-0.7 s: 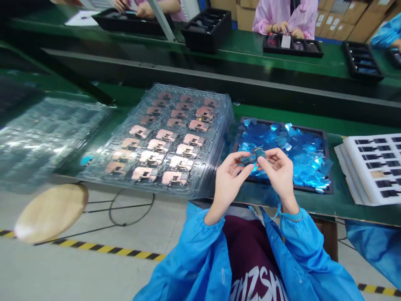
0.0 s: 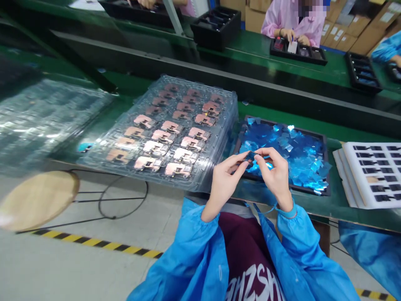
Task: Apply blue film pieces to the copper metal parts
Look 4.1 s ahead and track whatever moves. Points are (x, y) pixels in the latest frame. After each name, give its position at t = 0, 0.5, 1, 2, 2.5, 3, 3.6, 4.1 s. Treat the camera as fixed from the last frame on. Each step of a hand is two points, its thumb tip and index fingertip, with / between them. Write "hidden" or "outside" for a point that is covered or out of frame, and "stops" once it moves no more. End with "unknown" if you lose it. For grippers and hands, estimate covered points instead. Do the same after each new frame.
copper metal part: (251, 156) (251, 162) (242, 152) (186, 111) (182, 113) (178, 115) stops
copper metal part: hidden hidden hidden hidden (261, 104) (272, 104) (272, 153) (266, 155)
left hand: (251, 163)/(251, 153) (250, 162)/(250, 154) (237, 152)/(238, 147) (182, 108)/(187, 108) (249, 97)/(250, 99) (278, 110)/(274, 107) (274, 158)/(270, 153) (267, 164)/(263, 153)
right hand: (259, 155)/(255, 157) (257, 157)/(252, 158) (263, 164)/(263, 166) (272, 154)/(276, 142) (268, 158)/(268, 145) (276, 158)/(273, 148) (274, 154)/(271, 154) (272, 154)/(268, 151)

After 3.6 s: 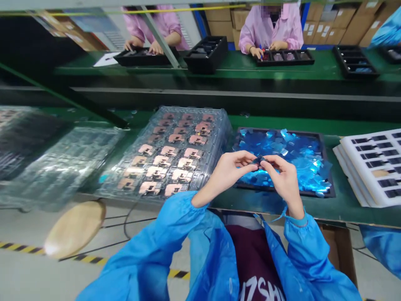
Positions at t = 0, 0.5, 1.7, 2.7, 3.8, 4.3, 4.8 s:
copper metal part: (258, 161) (252, 165) (170, 126) hidden (182, 125) stops
copper metal part: hidden hidden hidden (259, 111) (253, 159) (248, 163) (243, 163)
left hand: (261, 166)/(259, 162) (255, 174)/(253, 162) (177, 127)/(178, 127) unknown
right hand: (262, 162)/(261, 162) (258, 163)/(254, 160) (267, 155)/(265, 153) (260, 159)/(259, 153) (257, 162)/(259, 161) (255, 164)/(252, 160) (250, 172)/(245, 172)

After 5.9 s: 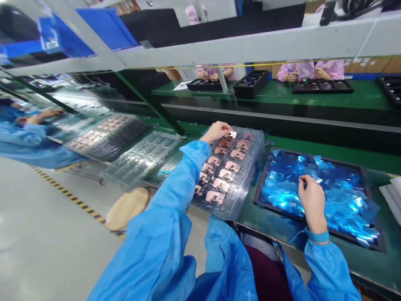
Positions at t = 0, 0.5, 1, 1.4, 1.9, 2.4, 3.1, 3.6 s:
copper metal part: hidden (272, 142) (277, 142) (280, 131) (289, 161) (287, 182) (283, 186) (281, 182)
left hand: (232, 133)/(232, 133) (257, 126)/(261, 127) (282, 143)/(280, 139) (282, 132)/(280, 130) (293, 155)/(286, 152) (286, 188)/(284, 181) (283, 185)/(283, 181) (279, 185)/(279, 177)
right hand: (302, 181)/(298, 179) (298, 182)/(298, 176) (299, 184)/(297, 175) (299, 183)/(296, 175) (304, 176)/(300, 166) (289, 180)/(288, 177) (290, 182)/(286, 182) (285, 189)/(279, 188)

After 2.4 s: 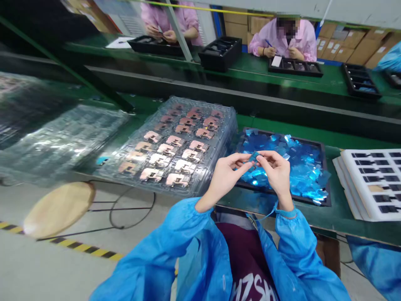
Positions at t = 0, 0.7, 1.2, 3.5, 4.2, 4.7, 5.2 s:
copper metal part: hidden hidden hidden (252, 119) (266, 134) (243, 162) (233, 163)
left hand: (253, 164)/(252, 158) (252, 162)/(253, 159) (248, 163)/(248, 156) (261, 118)/(258, 114) (266, 137)/(262, 138) (239, 166)/(241, 161) (233, 168)/(235, 160)
right hand: (256, 157)/(256, 154) (258, 158)/(255, 159) (254, 165)/(248, 165) (273, 157)/(270, 150) (273, 151)/(278, 141) (250, 158)/(247, 160) (240, 161)/(235, 158)

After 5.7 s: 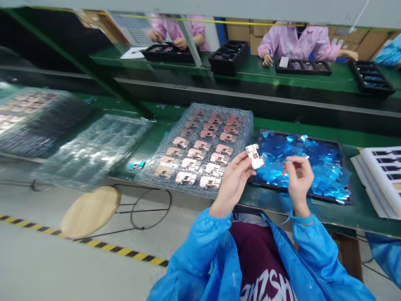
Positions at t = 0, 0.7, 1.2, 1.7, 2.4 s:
copper metal part: (254, 156) (238, 111) hidden hidden hidden
copper metal part: hidden hidden (311, 118) (303, 129) (286, 152)
left hand: (252, 157)/(251, 152) (237, 111)/(240, 111) (260, 108)/(262, 111) unknown
right hand: (288, 161)/(287, 161) (284, 157)/(284, 149) (283, 158)/(283, 148) (285, 162)/(285, 149) (277, 156)/(276, 156)

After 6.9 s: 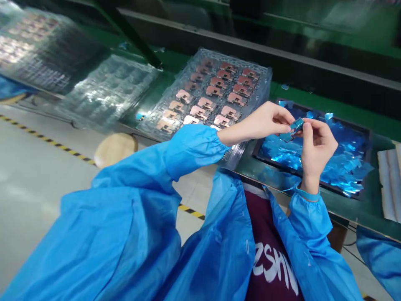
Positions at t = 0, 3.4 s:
left hand: (290, 132)/(295, 126) (326, 96)/(325, 91)
right hand: (308, 124)/(304, 122) (343, 154)/(337, 148)

